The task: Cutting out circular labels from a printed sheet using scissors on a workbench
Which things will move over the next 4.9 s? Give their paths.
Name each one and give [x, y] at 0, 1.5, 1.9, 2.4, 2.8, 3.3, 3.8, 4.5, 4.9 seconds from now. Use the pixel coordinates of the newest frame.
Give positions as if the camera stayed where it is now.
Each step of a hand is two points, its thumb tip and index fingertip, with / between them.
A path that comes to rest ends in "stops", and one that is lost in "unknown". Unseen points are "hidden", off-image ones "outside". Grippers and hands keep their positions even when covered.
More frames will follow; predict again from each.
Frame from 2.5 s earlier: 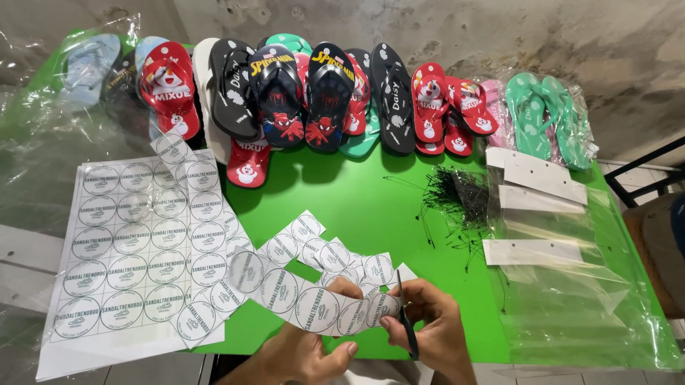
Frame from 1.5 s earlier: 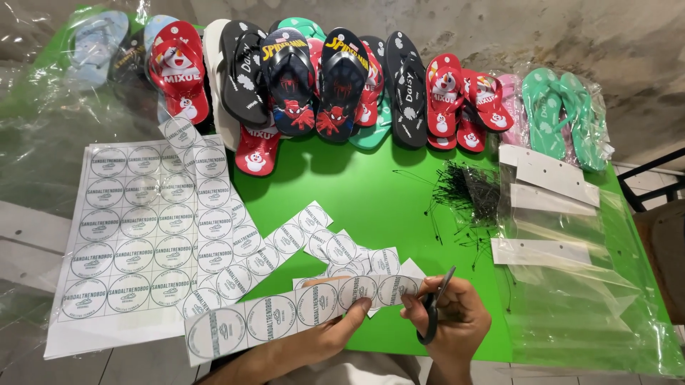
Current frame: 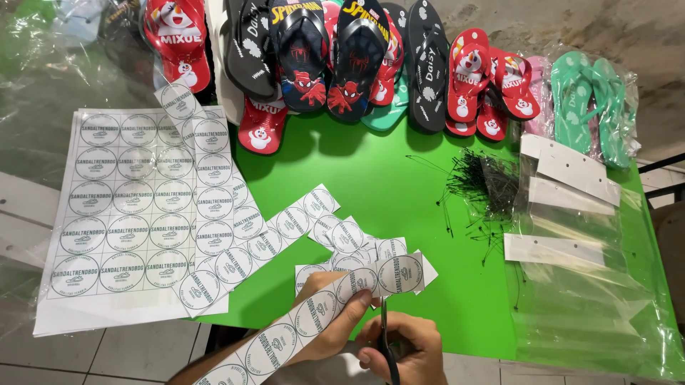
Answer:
left hand: [370, 292]/[377, 304] [367, 292]/[363, 307] [366, 289]/[357, 307] [369, 286]/[364, 304] [367, 285]/[363, 299] [367, 285]/[359, 303] stops
right hand: [359, 353]/[364, 338] [352, 346]/[362, 334] [354, 348]/[360, 333] [355, 343]/[363, 334] stops

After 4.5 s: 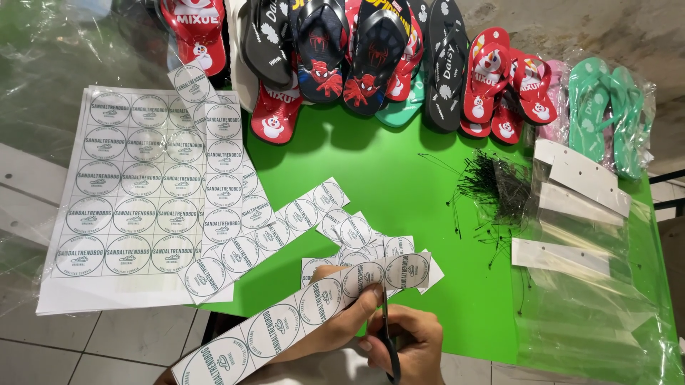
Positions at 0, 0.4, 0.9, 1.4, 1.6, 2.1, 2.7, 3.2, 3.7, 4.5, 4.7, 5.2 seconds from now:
left hand: [379, 284]/[376, 302] [379, 284]/[372, 303] [384, 288]/[377, 305] [378, 290]/[373, 307] [380, 288]/[380, 299] [378, 289]/[381, 290] [380, 288]/[384, 287] [381, 288]/[381, 288] [382, 289]/[384, 292] [384, 291]/[370, 316] [386, 297]/[376, 334] [382, 289]/[384, 283]

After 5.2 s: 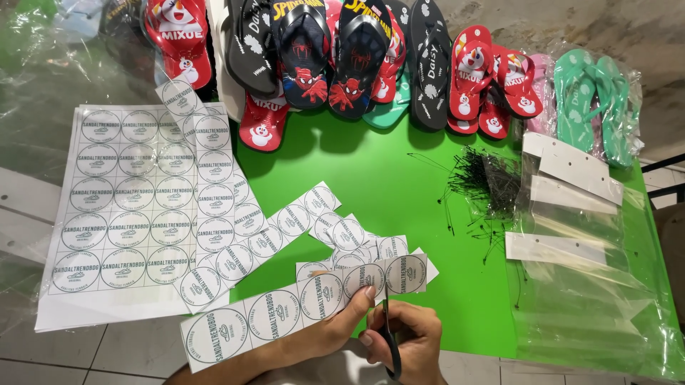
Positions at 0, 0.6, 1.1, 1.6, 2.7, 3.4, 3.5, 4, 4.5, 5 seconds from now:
left hand: [373, 288]/[376, 283] [373, 289]/[374, 292] [376, 288]/[367, 309] [378, 292]/[370, 319] [381, 295]/[371, 320] [381, 295]/[373, 315] [382, 295]/[375, 312] [381, 295]/[385, 305] [383, 297]/[379, 316] [383, 296]/[384, 309]

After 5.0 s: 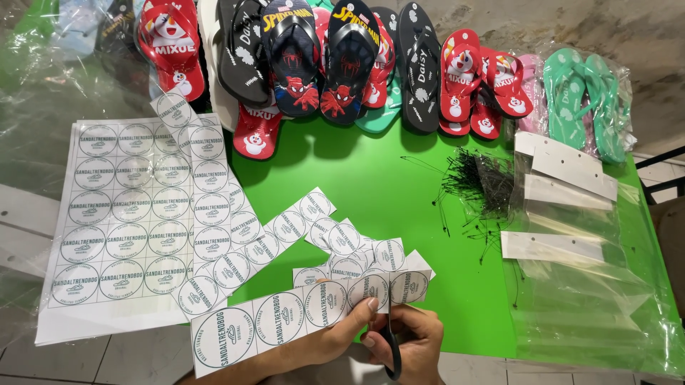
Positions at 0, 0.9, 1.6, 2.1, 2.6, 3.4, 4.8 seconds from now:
left hand: [377, 300]/[379, 313] [377, 300]/[390, 294] [376, 298]/[389, 285] [376, 299]/[385, 299] [375, 300]/[381, 303] [374, 302]/[375, 311] [376, 300]/[369, 322]
right hand: [363, 335]/[371, 325] [362, 334]/[373, 325] [365, 333]/[372, 311] [366, 334]/[371, 313] [365, 334]/[370, 319] [365, 335]/[369, 309] [366, 331]/[371, 323]

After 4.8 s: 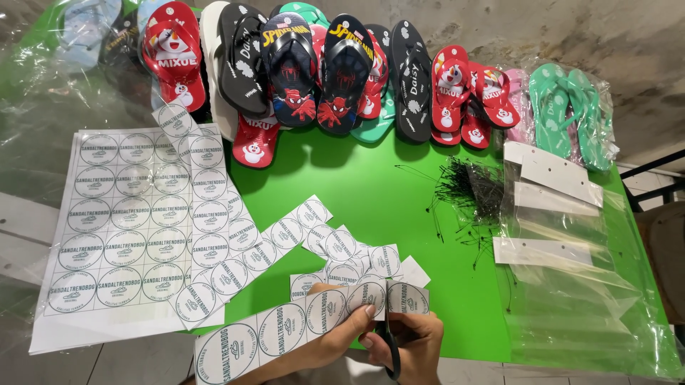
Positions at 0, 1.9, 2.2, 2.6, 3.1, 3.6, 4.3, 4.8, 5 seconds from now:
black scissors: [386, 326] [385, 326] [385, 327] [385, 327] [385, 325] [379, 326] [397, 338] [421, 322] [422, 324]
strip of round printed labels: [316, 317] hidden [303, 317] [297, 320] [296, 322] [285, 319] [290, 314] [324, 294] [325, 294]
single square-cut label: [408, 299] hidden [405, 303] [408, 304] [406, 303] [404, 275] [406, 264] stops
right hand: [363, 336]/[367, 328] [362, 336]/[371, 310] [361, 336]/[371, 318] [361, 336]/[374, 323] [362, 335]/[375, 324] [358, 331]/[416, 257] [374, 353]/[380, 313] [401, 330]/[412, 295] [400, 332]/[412, 296]

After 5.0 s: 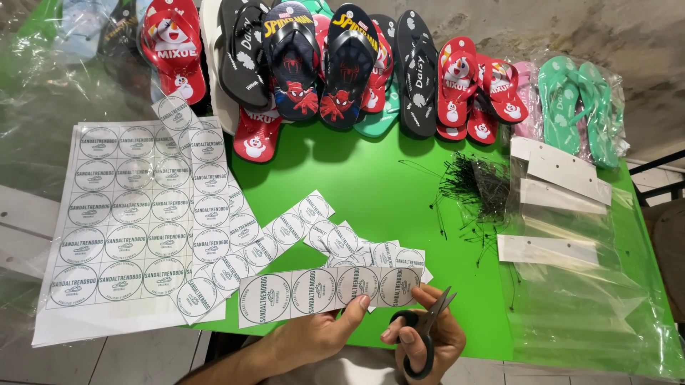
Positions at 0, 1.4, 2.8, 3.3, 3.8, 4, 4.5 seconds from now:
black scissors: [426, 322] [376, 336] stops
left hand: [367, 302]/[378, 282] [371, 303]/[372, 328] [363, 292]/[377, 289] [363, 291]/[377, 282] stops
right hand: [404, 330]/[416, 294] [348, 346]/[359, 325] [347, 344]/[356, 328] [348, 345]/[356, 327] [350, 344]/[357, 330] stops

